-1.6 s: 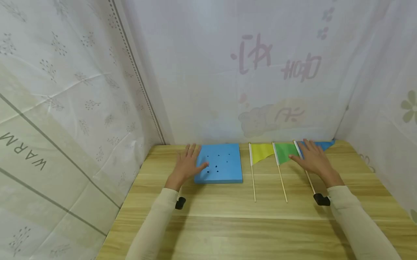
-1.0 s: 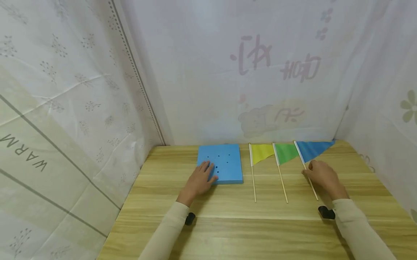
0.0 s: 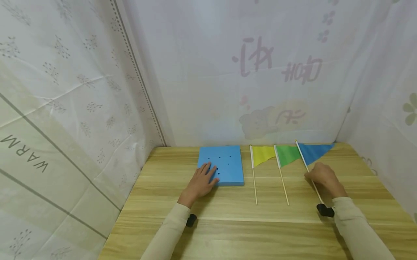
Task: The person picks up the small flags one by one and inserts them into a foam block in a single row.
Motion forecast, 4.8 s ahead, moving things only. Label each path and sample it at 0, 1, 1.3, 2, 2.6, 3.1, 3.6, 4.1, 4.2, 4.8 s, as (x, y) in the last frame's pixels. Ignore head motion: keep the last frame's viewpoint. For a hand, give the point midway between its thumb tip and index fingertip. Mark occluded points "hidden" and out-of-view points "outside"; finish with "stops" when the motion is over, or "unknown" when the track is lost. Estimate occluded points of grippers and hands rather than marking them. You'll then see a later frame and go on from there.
blue pennant flag on a wooden stick: (310, 152) (286, 117) (270, 109) (235, 108) (218, 111) (209, 115) (206, 118) (206, 118) (207, 118) (218, 118)
right hand: (308, 178) (278, 156) (262, 148) (227, 139) (209, 139) (201, 141) (199, 144) (200, 144) (201, 143) (235, 146)

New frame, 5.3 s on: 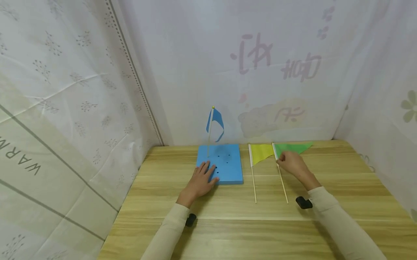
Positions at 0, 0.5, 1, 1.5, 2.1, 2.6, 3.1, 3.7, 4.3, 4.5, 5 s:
green pennant flag on a wooden stick: (284, 149) (285, 152) (285, 151) (286, 150) (275, 136) (260, 122) (248, 114) (230, 108) (224, 105) (224, 105) (225, 113)
right hand: (275, 164) (278, 176) (282, 176) (282, 176) (272, 166) (256, 154) (241, 146) (225, 139) (215, 134) (214, 134) (215, 139)

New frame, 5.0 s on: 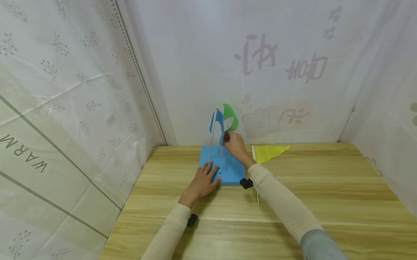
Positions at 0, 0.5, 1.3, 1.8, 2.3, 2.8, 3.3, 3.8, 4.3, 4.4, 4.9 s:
yellow pennant flag on a wooden stick: (265, 153) (265, 153) (265, 153) (265, 153) (266, 154) (265, 153) (267, 153) (265, 145) (265, 127) (266, 123) (260, 108)
right hand: (219, 139) (219, 140) (246, 151) (256, 166) (253, 173) (258, 174) (257, 175) (253, 166) (249, 153) (248, 150) (241, 138)

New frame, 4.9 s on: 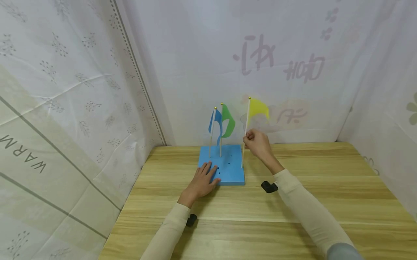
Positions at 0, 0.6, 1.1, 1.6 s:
yellow pennant flag on a wooden stick: (257, 108) (247, 106) (244, 106) (244, 110)
right hand: (240, 138) (231, 131) (229, 132) (228, 136)

